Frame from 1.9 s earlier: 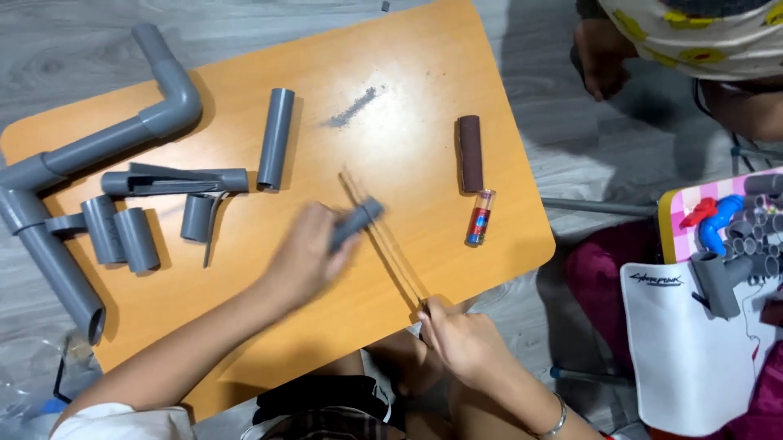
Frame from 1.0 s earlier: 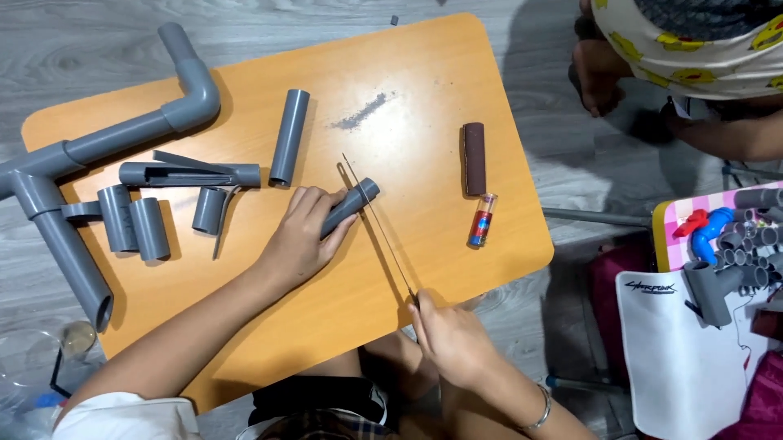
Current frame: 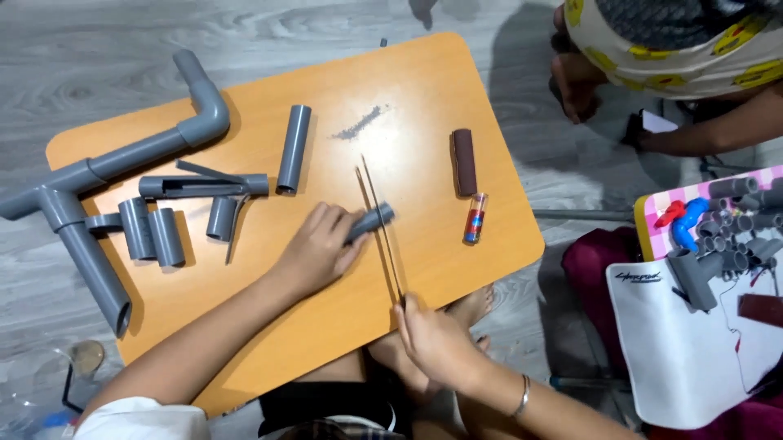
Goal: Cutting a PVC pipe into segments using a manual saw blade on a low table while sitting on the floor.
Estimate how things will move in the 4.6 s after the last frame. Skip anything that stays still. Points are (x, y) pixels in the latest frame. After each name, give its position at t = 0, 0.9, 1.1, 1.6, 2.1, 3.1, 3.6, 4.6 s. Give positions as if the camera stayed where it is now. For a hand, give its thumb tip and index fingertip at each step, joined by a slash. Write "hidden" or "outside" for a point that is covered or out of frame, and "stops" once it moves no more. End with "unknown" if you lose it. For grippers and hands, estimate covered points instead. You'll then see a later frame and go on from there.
left hand: (363, 234)/(361, 209) (362, 235)/(341, 228) (362, 237)/(341, 228) (363, 240)/(343, 233) (364, 240)/(344, 232) stops
right hand: (398, 310)/(411, 309) (411, 302)/(426, 305) (407, 299)/(422, 304) (411, 296)/(426, 304) (416, 286)/(430, 300) (416, 307)/(434, 304) (418, 297)/(429, 300) (416, 300)/(431, 306)

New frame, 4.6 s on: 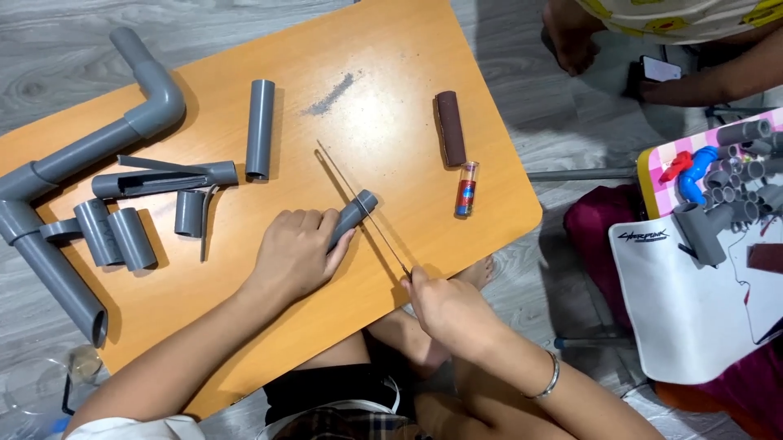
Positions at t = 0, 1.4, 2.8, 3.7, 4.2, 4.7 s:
short gray PVC pipe: (350, 215) (355, 212) (354, 219) (337, 201) (333, 209) (336, 207)
hacksaw blade: (367, 213) (377, 226) (371, 212) (364, 221) stops
left hand: (349, 228)/(327, 220) (354, 228)/(337, 222) (345, 229)/(328, 210) (355, 228)/(307, 208) (364, 237)/(304, 218) (341, 217)/(306, 213)
right hand: (408, 286)/(424, 291) (414, 297)/(430, 310) (394, 289)/(408, 298) (397, 296)/(414, 302) (395, 306)/(410, 304) (399, 304)/(413, 304)

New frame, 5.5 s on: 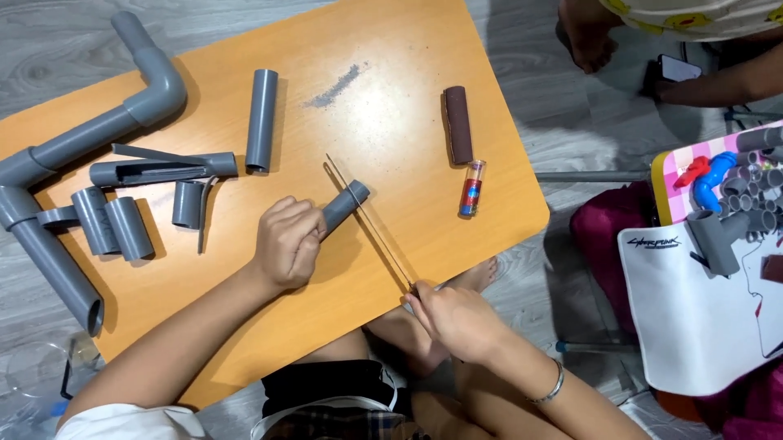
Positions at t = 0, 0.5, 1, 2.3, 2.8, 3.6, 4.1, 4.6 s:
short gray PVC pipe: (338, 209) (339, 210) (341, 207) (341, 174) (345, 177) (353, 187) (350, 185) (364, 198)
hacksaw blade: (372, 224) (369, 225) (369, 227) (375, 216) (382, 228) (374, 206) (387, 214) (382, 196)
left hand: (315, 236)/(323, 238) (318, 213)/(326, 222) (321, 226)/(328, 234) (333, 204)/(332, 166) (332, 208)/(338, 171) (338, 219)/(345, 182) (339, 215)/(342, 178) (352, 225)/(355, 191)
right hand: (410, 300)/(429, 307) (407, 299)/(428, 309) (414, 295)/(433, 306) (420, 305)/(429, 288) (417, 309)/(432, 304) (408, 292)/(423, 287) (431, 293)/(443, 286) (415, 275)/(426, 269)

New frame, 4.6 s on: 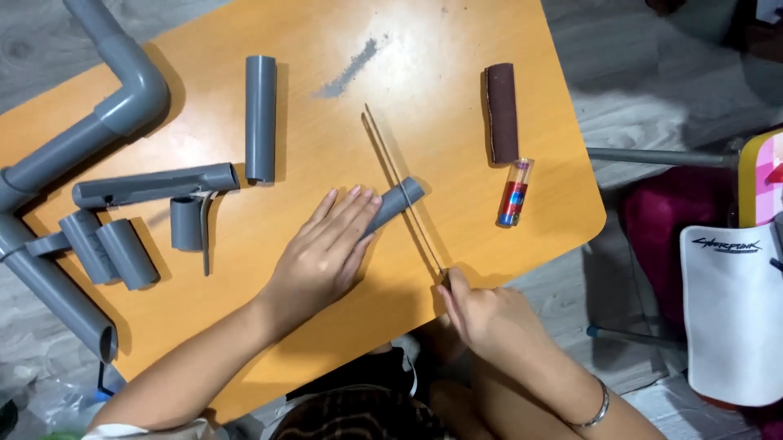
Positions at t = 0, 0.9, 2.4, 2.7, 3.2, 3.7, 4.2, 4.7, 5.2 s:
short gray PVC pipe: (387, 207) (392, 205) (385, 194) (383, 196) (377, 196) (399, 221) (355, 173) (399, 226) (348, 170)
hacksaw blade: (407, 196) (400, 172) (403, 168) (396, 167) (401, 177) (405, 146) (396, 185) (411, 179) (389, 188)
left hand: (373, 237)/(376, 200) (370, 236)/(380, 204) (376, 225)/(375, 181) (371, 226)/(372, 184) (365, 222)/(366, 183) (385, 246)/(394, 211) (349, 204)/(345, 163) (379, 249)/(389, 210) (337, 198)/(332, 155)
right hand: (444, 290)/(456, 282) (430, 275)/(443, 276) (425, 263)/(440, 264) (419, 257)/(434, 261) (424, 266)/(436, 269) (426, 239)/(440, 236) (433, 271)/(447, 274) (428, 273)/(440, 272) (423, 280)/(440, 277)

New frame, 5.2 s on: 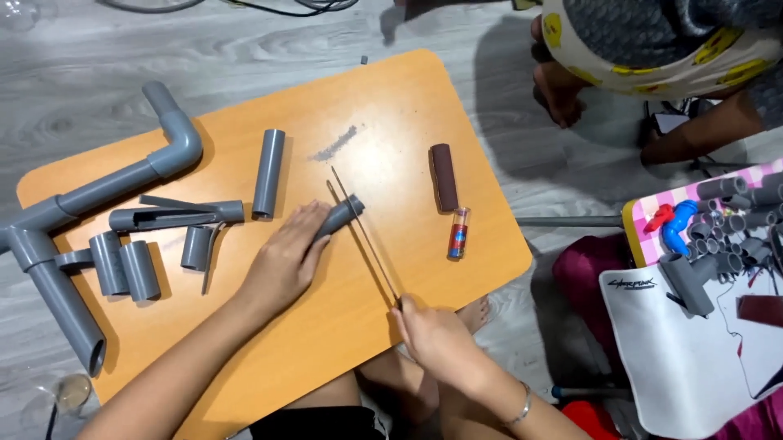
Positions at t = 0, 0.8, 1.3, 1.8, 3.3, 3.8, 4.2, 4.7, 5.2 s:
short gray PVC pipe: (336, 218) (353, 223) (380, 264) (353, 238) (349, 230) (374, 256) (357, 228) (355, 236) (356, 239)
hacksaw blade: (367, 238) (371, 224) (389, 223) (370, 235) (385, 259) (379, 228) (381, 241) stops
left hand: (326, 239)/(325, 206) (340, 245)/(343, 215) (363, 279)/(372, 252) (345, 256)/(344, 224) (341, 250)/(339, 219) (363, 278)/(366, 245) (346, 251)/(345, 220) (350, 256)/(346, 227) (357, 265)/(348, 221)
right hand: (395, 315)/(409, 314) (392, 298)/(407, 298) (399, 302)/(407, 304) (398, 307)/(411, 310) (420, 334)/(432, 340) (403, 302)/(415, 308) (406, 316)/(420, 328) (414, 314)/(422, 323) (412, 315)/(424, 322)

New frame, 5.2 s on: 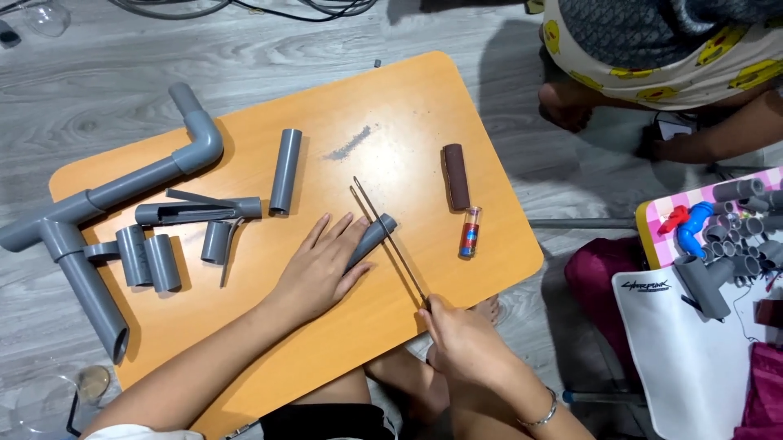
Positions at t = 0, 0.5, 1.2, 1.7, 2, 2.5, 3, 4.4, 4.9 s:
hacksaw blade: (393, 243) (382, 235) (382, 231) (369, 204) (381, 233) (388, 236) (392, 241) (368, 210) (388, 249)
left hand: (369, 265)/(360, 222) (359, 255)/(356, 220) (361, 264)/(366, 230) (363, 265)/(365, 230) (360, 258)/(359, 223) (367, 257)/(364, 224) (369, 256)/(371, 225) (362, 246)/(363, 219) (357, 247)/(357, 220)
right hand: (423, 315)/(435, 323) (410, 307)/(424, 315) (403, 303)/(414, 307) (392, 276)/(404, 286) (410, 304)/(422, 307) (411, 310)/(430, 309) (418, 313)/(428, 311) (400, 277)/(415, 288) (423, 318)/(439, 331)

